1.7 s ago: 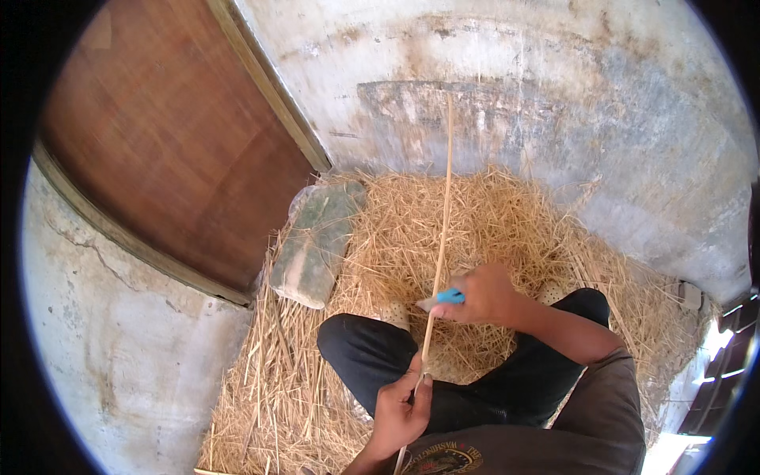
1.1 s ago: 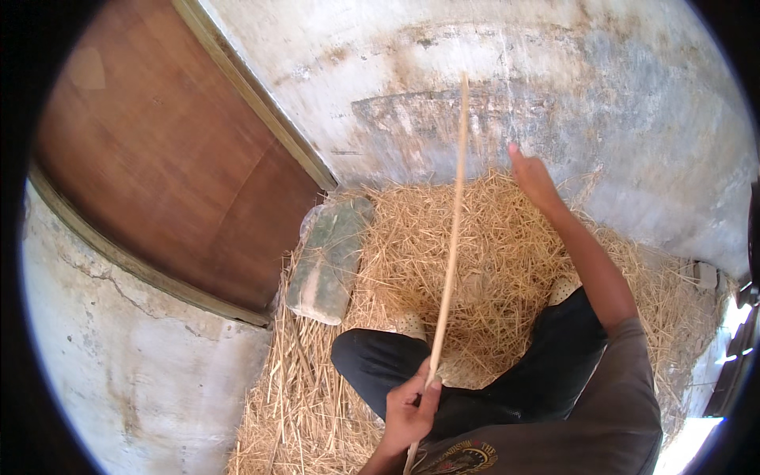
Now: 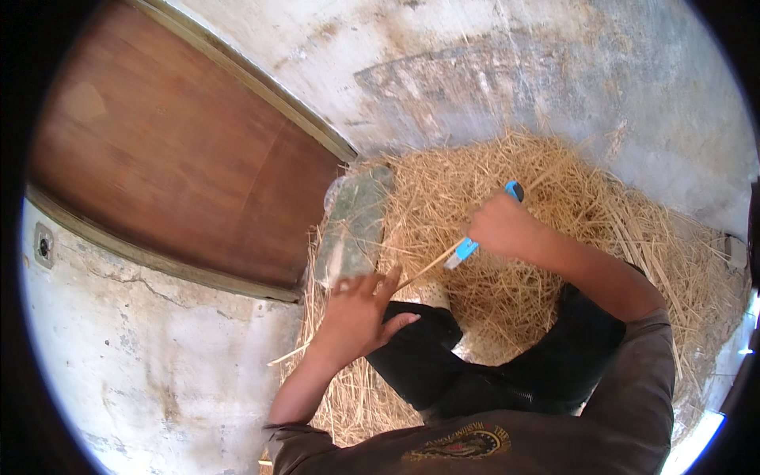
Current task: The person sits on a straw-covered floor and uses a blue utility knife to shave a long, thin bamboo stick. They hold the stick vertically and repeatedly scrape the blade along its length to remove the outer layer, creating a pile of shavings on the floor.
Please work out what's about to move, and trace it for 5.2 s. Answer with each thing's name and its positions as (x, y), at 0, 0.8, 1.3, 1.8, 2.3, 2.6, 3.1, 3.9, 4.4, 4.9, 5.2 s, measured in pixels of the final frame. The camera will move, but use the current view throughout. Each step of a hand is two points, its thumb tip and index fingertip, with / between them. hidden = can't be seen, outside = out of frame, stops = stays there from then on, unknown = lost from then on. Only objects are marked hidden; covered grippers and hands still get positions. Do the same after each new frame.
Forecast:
long thin bamboo stick: (437, 261) (443, 251) (441, 247) (447, 257) (486, 273) (518, 287) (438, 254) (446, 254) (477, 256) (515, 282) (438, 255)
blue utility knife: (473, 242) (462, 275) (457, 282) (467, 252) (519, 131) (509, 174) (482, 258) (469, 233) (509, 147) (509, 183) (508, 207)
left hand: (409, 307)/(398, 271) (439, 326)/(441, 304) (438, 347)/(437, 334) (439, 372)/(438, 357) (448, 406)/(455, 391) (446, 414)/(460, 419) (424, 339)/(440, 350) (434, 340)/(439, 358) (448, 364)/(452, 385) (445, 413)/(449, 417) (432, 352)/(437, 324)
right hand: (483, 236)/(481, 232) (448, 299)/(486, 273) (443, 309)/(477, 273) (450, 271)/(490, 249) (500, 136)/(538, 144) (555, 86)/(580, 110) (465, 277)/(496, 260) (450, 259)/(484, 242) (486, 156)/(522, 158) (584, 114)/(601, 138) (488, 218)/(518, 215)

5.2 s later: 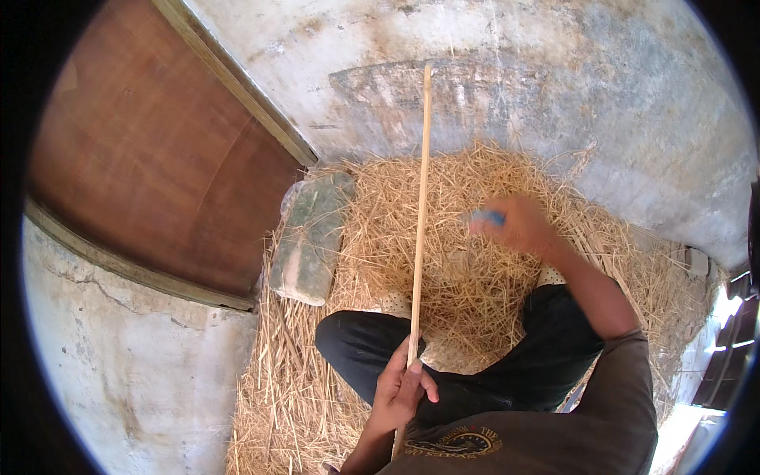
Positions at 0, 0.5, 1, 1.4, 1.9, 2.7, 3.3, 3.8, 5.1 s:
long thin bamboo stick: (418, 264) (425, 253) (434, 256) (445, 262) (447, 271) (443, 263) (473, 280) (427, 275) (427, 242)
blue utility knife: (488, 217) (442, 300) (456, 234) (471, 175) (470, 187) (467, 208) (510, 152) hidden (440, 274)
left hand: (416, 363)/(416, 334) (438, 365)/(423, 326) (448, 379)/(427, 336) (454, 407)/(440, 367) (437, 384)/(435, 356) (439, 368)/(437, 339) (440, 414)/(444, 387) (420, 411)/(425, 385) (425, 363)/(413, 333)
right hand: (469, 227)/(496, 225) (429, 319)/(466, 291) (438, 255)/(473, 238) (459, 176)/(490, 182) (524, 151)/(550, 179) (445, 219)/(483, 220) (491, 151)/(521, 167) (564, 144)/(578, 172) (428, 300)/(467, 276)

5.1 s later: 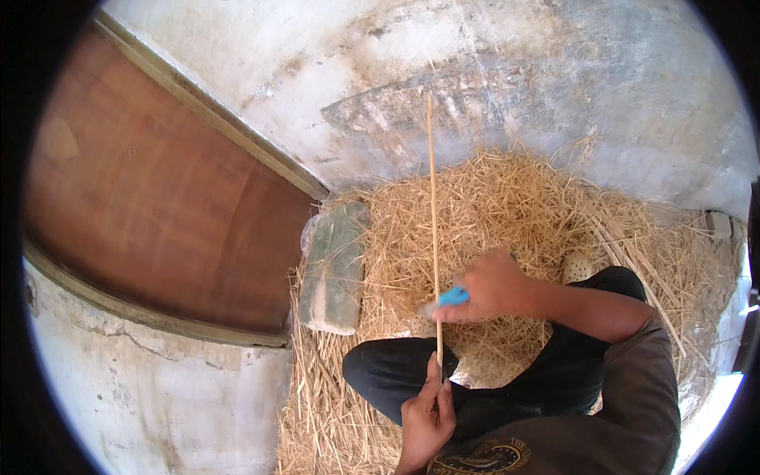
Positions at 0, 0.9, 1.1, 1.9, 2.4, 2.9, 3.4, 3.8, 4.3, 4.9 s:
long thin bamboo stick: (436, 267) (424, 257) (420, 261) (448, 270) (464, 278) (484, 289) (450, 308) (426, 281) (433, 285) (434, 287)
blue utility knife: (452, 297) (447, 319) (448, 287) (470, 229) (487, 206) (508, 164) (484, 231) (450, 306) (460, 262) (453, 295)
left hand: (447, 385)/(432, 357) (432, 377)/(419, 349) (432, 371)/(417, 345) (452, 395)/(439, 366) (460, 402)/(452, 374) (459, 425)/(461, 408) (443, 427)/(441, 412) (442, 366)/(433, 337) (447, 372)/(436, 342) (444, 385)/(435, 356)
right hand: (442, 325)/(481, 295) (438, 346)/(474, 311) (435, 310)/(472, 281) (448, 253)/(490, 243) (465, 218)/(509, 220) (490, 174)/(525, 175) (542, 138)/(568, 163) (439, 324)/(478, 297) (440, 294)/(480, 274) (440, 319)/(479, 293)

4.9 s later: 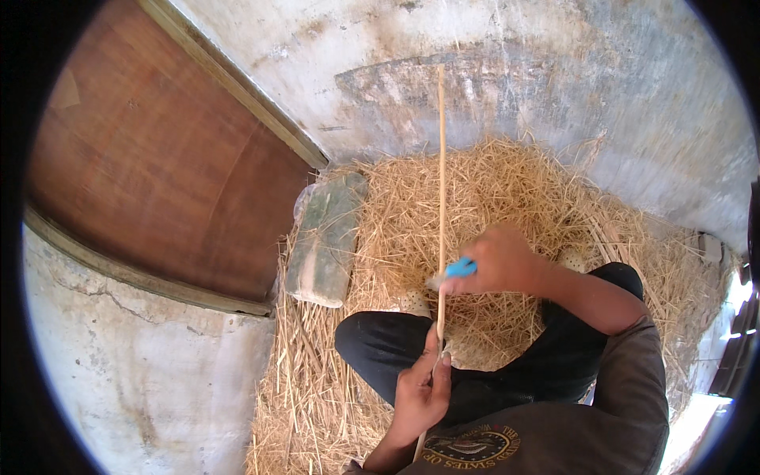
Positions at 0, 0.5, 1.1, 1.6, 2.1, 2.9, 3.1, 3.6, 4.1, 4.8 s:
long thin bamboo stick: (442, 259) (457, 272) (493, 281) (474, 295) (448, 259) (462, 265) (467, 266) (499, 275) (450, 276) (445, 263)
blue utility knife: (460, 270) (478, 220) (526, 134) (504, 199) (466, 285) (481, 246) (487, 220) (530, 139) (540, 168) (460, 289)
left hand: (445, 362)/(437, 331) (451, 393)/(444, 361) (457, 417)/(457, 396) (457, 393)/(456, 366) (431, 335)/(452, 348) (452, 364)/(465, 376) (458, 374)/(468, 383) (462, 413)/(470, 422) (430, 362)/(442, 385) (431, 322)/(439, 347)
right hand: (446, 292)/(484, 270) (461, 242)/(496, 231) (504, 139)/(538, 155) (528, 146)/(557, 172) (455, 307)/(491, 281) (465, 273)/(499, 248) (467, 241)/(502, 223) (506, 136)/(533, 155) (513, 163)/(539, 187) (447, 315)/(480, 286)

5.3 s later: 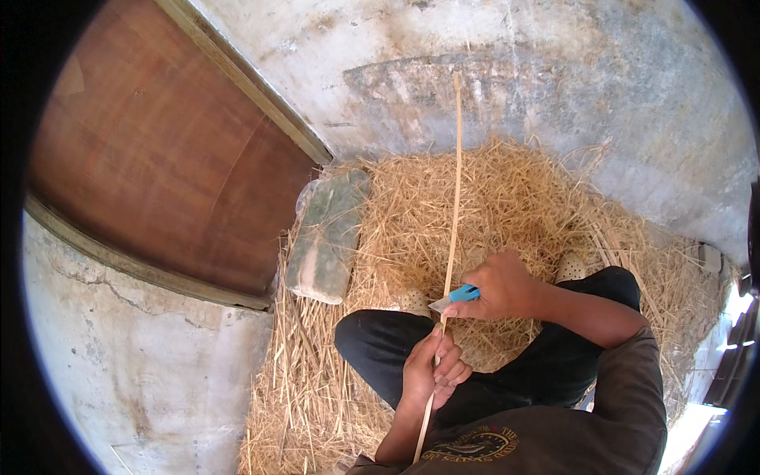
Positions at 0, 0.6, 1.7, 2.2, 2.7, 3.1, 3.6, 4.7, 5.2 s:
long thin bamboo stick: (450, 268) (451, 270) (469, 267) (487, 274) (500, 278) (452, 295) (426, 271) (448, 266) (463, 268)
blue utility knife: (463, 294) (464, 289) (499, 188) (521, 155) (540, 147) (519, 186) (476, 256) (464, 280) (489, 209)
left hand: (433, 328)/(439, 352) (436, 324)/(442, 349) (443, 358)/(449, 386) (449, 387)/(453, 414) (449, 407)/(450, 428) (428, 402)/(435, 416) (419, 338)/(426, 363) (440, 343)/(446, 367) (448, 358)/(453, 381)
right hand: (448, 318)/(486, 295) (452, 307)/(489, 287) (483, 208)/(514, 191) (505, 162)/(530, 160) (525, 151)/(550, 155) (577, 136)/(591, 161) (461, 274)/(496, 260) (450, 307)/(488, 276) (469, 230)/(507, 218)

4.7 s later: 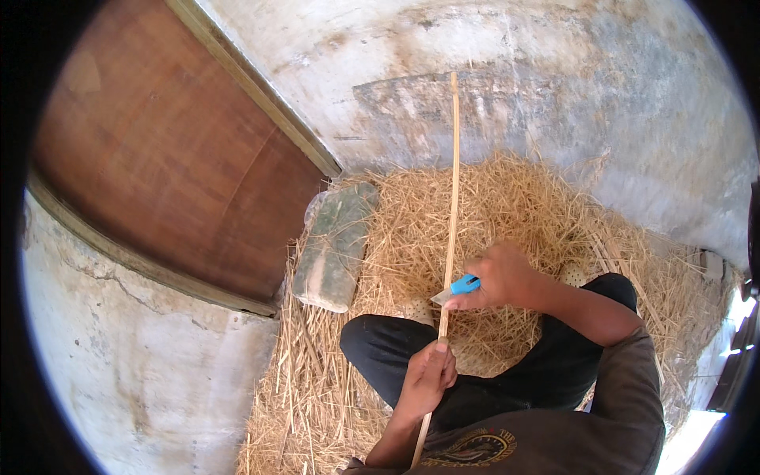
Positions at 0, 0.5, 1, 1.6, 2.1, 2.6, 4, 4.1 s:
long thin bamboo stick: (449, 271) (463, 273) (470, 280) (485, 291) (486, 297) (439, 269) (450, 261) (452, 264)
blue utility knife: (464, 285) (488, 219) (500, 205) (524, 175) (537, 161) (524, 205) (467, 260) (472, 239)
left hand: (440, 342)/(445, 366) (448, 357)/(452, 380) (450, 381)/(452, 402) (446, 416)/(448, 429) (440, 418)/(440, 437) (434, 336)/(436, 360) (442, 338)/(443, 364) (444, 338)/(444, 365)
right hand: (450, 309)/(487, 282) (469, 238)/(506, 228) (482, 218)/(518, 214) (505, 177)/(535, 189) (529, 152)/(555, 164) (501, 207)/(534, 220) (454, 274)/(489, 258) (458, 252)/(493, 243)

